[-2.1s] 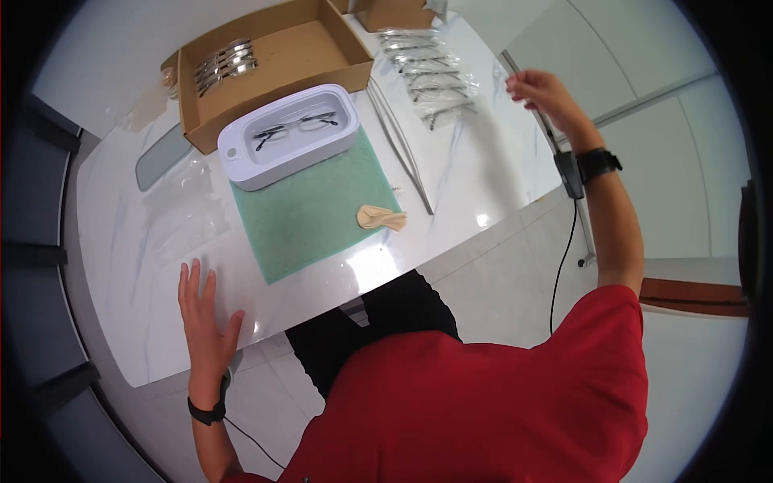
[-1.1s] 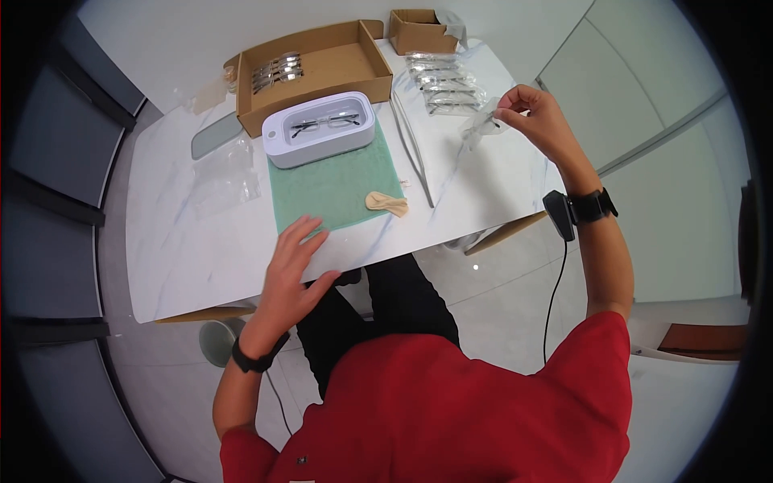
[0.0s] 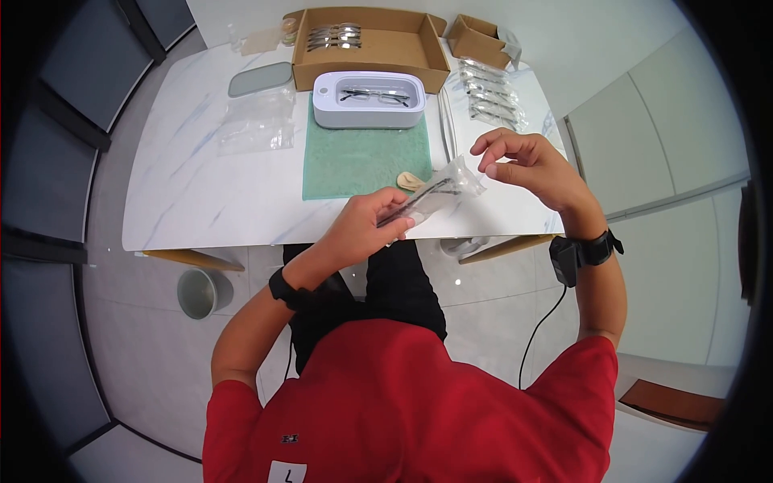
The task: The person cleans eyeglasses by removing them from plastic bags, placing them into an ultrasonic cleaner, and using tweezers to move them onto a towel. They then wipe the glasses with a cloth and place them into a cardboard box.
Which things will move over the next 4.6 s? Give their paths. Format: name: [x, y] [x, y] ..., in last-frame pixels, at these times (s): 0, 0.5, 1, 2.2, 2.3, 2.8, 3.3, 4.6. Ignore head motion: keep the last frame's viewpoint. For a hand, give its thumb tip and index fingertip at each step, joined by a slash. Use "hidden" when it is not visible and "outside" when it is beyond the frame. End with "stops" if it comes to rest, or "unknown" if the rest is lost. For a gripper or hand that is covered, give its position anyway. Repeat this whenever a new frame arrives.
thin dark-framed eyeglasses: [419, 198] [424, 208] [421, 217] [422, 206] [419, 205] [418, 184] [428, 184] [330, 44]
clear plastic bag: [432, 197] [432, 205] [426, 218] [426, 216] [419, 215] [303, 198] [256, 147] [254, 150]
left hand: [410, 223]/[412, 212] [412, 232]/[412, 222] [410, 236]/[409, 225] [378, 225]/[382, 219] [373, 229]/[380, 221] [250, 210]/[254, 207] [218, 153]/[219, 156] [220, 199]/[205, 176]
right hand: [487, 170]/[484, 172] [477, 184]/[460, 180] [461, 207]/[446, 200] [465, 194]/[462, 193] [463, 194]/[462, 194] [458, 172]/[458, 173] [470, 177]/[469, 177] [355, 42]/[354, 40]

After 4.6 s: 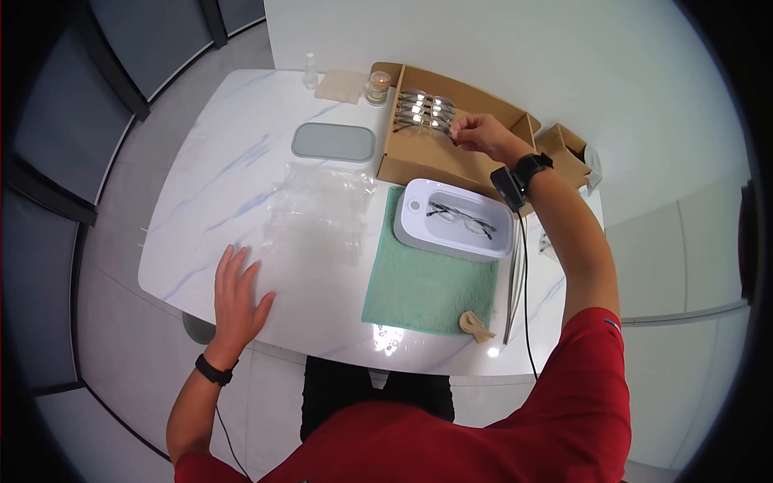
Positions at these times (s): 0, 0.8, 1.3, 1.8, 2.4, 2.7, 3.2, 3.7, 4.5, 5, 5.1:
thin dark-framed eyeglasses: [559, 254] [559, 254] [559, 254] [559, 254] [595, 305] [543, 379] [497, 382] [490, 385] [487, 374] [510, 346] [505, 349]
clear plastic bag: [560, 254] [560, 254] [560, 254] [560, 254] [593, 305] [541, 379] [505, 377] [493, 380] [482, 370] [311, 291] [304, 281]
left hand: [267, 292]/[255, 265] [270, 294]/[257, 274] [267, 290]/[262, 276] [266, 290]/[260, 280] [384, 344]/[392, 326] [505, 394]/[519, 350] [478, 399]/[482, 381] [475, 403]/[477, 383] [432, 394]/[433, 388] [270, 314]/[273, 315] [266, 297]/[267, 300]
right hand: [453, 134]/[453, 131] [459, 136]/[461, 134] [612, 233]/[608, 233] [580, 260]/[579, 262] [614, 296]/[614, 297] [589, 362]/[591, 360] [556, 380]/[547, 374] [524, 392]/[519, 384] [533, 374]/[533, 369] [549, 347]/[550, 345] [544, 349]/[545, 347]

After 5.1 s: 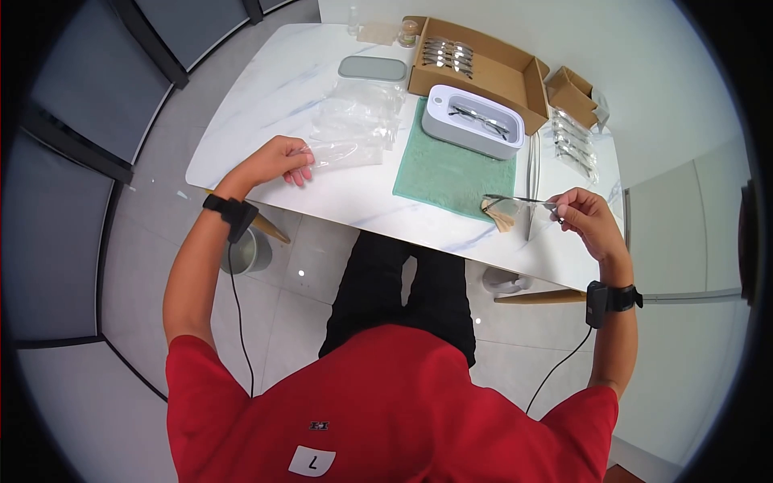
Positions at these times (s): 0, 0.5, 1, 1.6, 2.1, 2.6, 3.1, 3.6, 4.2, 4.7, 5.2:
thin dark-framed eyeglasses: [522, 206] [522, 207] [539, 136] [498, 64] stops
thin dark-framed eyeglasses: [574, 158] [574, 158] [574, 158] [574, 158] [574, 158] [574, 158] [574, 158] [574, 158] [599, 155] [533, 207] [505, 231]
clear plastic bag: [575, 158] [575, 158] [575, 158] [575, 158] [575, 158] [575, 158] [575, 158] [575, 158] [597, 158] [530, 213] [507, 231]
left hand: [311, 158]/[311, 166] [324, 141]/[306, 143] [321, 150]/[307, 126] [321, 177]/[318, 154] [324, 180]/[319, 164] [322, 180]/[318, 166] [322, 177]/[317, 165] [319, 177]/[321, 165] [338, 178]/[341, 164] [515, 228]/[517, 183] [496, 249]/[495, 243]
right hand: [559, 207]/[560, 208] [557, 209]/[556, 210] [573, 143]/[571, 146] [517, 68]/[518, 70] [521, 67]/[520, 68] [519, 63]/[520, 64] [520, 60]/[522, 61] [601, 168]/[604, 177] [616, 161]/[619, 162] [572, 196]/[577, 194] [554, 223]/[543, 216]

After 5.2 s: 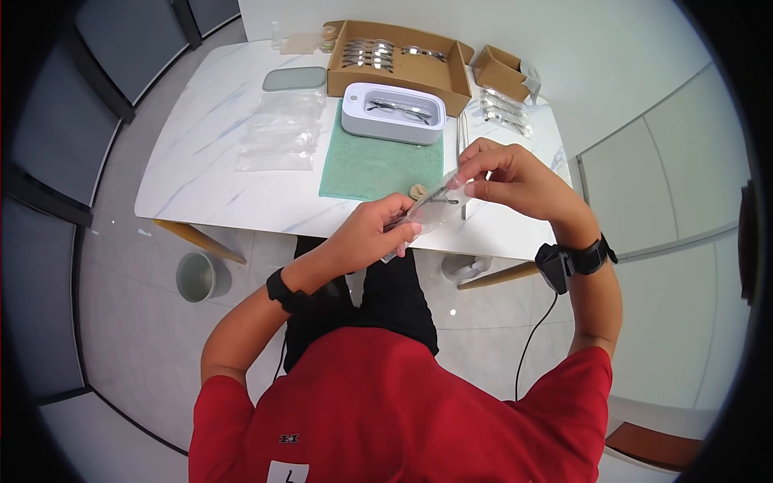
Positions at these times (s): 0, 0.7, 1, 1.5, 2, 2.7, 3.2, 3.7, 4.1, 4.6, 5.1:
thin dark-framed eyeglasses: [425, 210] [423, 216] [431, 205] [428, 199] [404, 187] [427, 175] [441, 135] [455, 66] [426, 53] stops
clear plastic bag: [431, 210] [431, 218] [431, 213] [429, 206] [384, 198] [278, 180] [269, 181] stops
left hand: [417, 229]/[417, 223] [421, 232]/[421, 224] [382, 225]/[384, 228] [379, 215]/[385, 223] [324, 209]/[327, 218] [241, 174]/[232, 185] [245, 180]/[225, 183] [273, 207]/[262, 188] [274, 208]/[262, 187] [275, 208]/[259, 196] [272, 207]/[259, 195]
right hand: [471, 191]/[456, 186] [451, 204]/[447, 200] [472, 192]/[473, 189] [469, 188]/[471, 188] [448, 179]/[447, 179] [469, 174]/[471, 175] [482, 150]/[482, 151] [482, 76]/[483, 80] [443, 54]/[444, 55] stops

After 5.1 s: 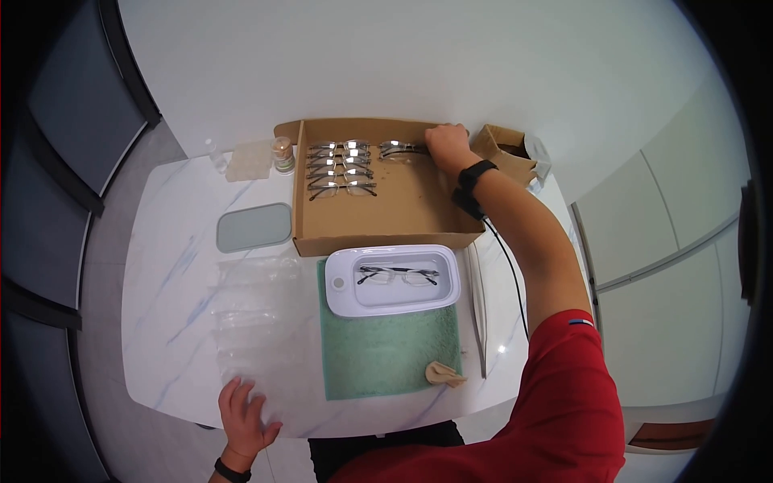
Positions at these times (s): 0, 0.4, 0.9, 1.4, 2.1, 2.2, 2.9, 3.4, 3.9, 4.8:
thin dark-framed eyeglasses: [407, 152] [409, 163] [406, 159] [404, 155] [408, 167] [409, 167] [414, 167] [412, 167] [403, 155] [409, 156]
right hand: [436, 144]/[434, 145] [428, 160]/[425, 162] [420, 159]/[413, 150] [418, 156]/[410, 149] [421, 168]/[413, 161] [421, 165]/[414, 159] [425, 164]/[419, 158] [421, 162]/[423, 158] [414, 153]/[413, 151] [529, 177]/[530, 171]

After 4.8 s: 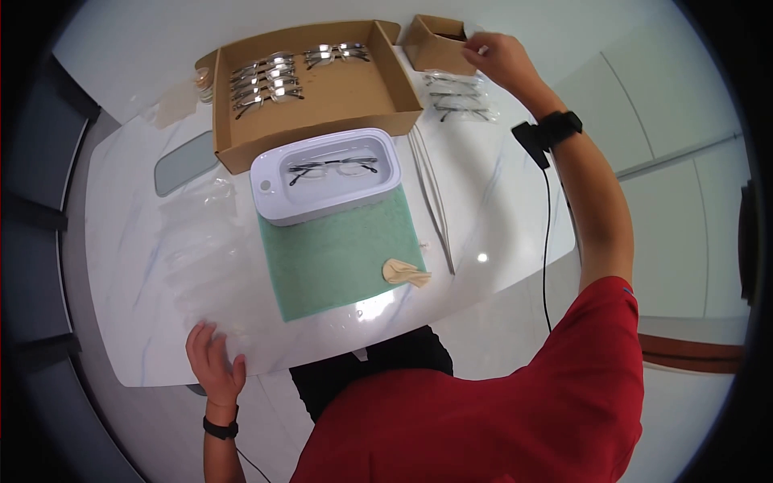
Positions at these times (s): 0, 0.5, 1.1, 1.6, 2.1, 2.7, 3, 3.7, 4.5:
thin dark-framed eyeglasses: [463, 112] [463, 112] [460, 107] [500, 104] [502, 329] [426, 364] [420, 364] [399, 373] [391, 374]
clear plastic bag: [465, 112] [465, 112] [462, 106] [503, 102] [508, 326] [427, 368] [420, 369] [398, 378] [390, 379]
left hand: [242, 352]/[222, 338] [238, 349]/[218, 334] [238, 350]/[216, 340] [239, 350]/[216, 339] [409, 399]/[365, 337] [415, 377]/[413, 343] [414, 377]/[414, 345] [387, 370]/[403, 348] [379, 368]/[395, 349]
right hand: [465, 50]/[466, 46] [489, 112]/[501, 106] [484, 113]/[495, 110] [533, 95]/[536, 100] [555, 277]/[552, 269] [502, 344]/[478, 361] [496, 331]/[461, 349] [462, 338]/[425, 351] [444, 358]/[402, 360]

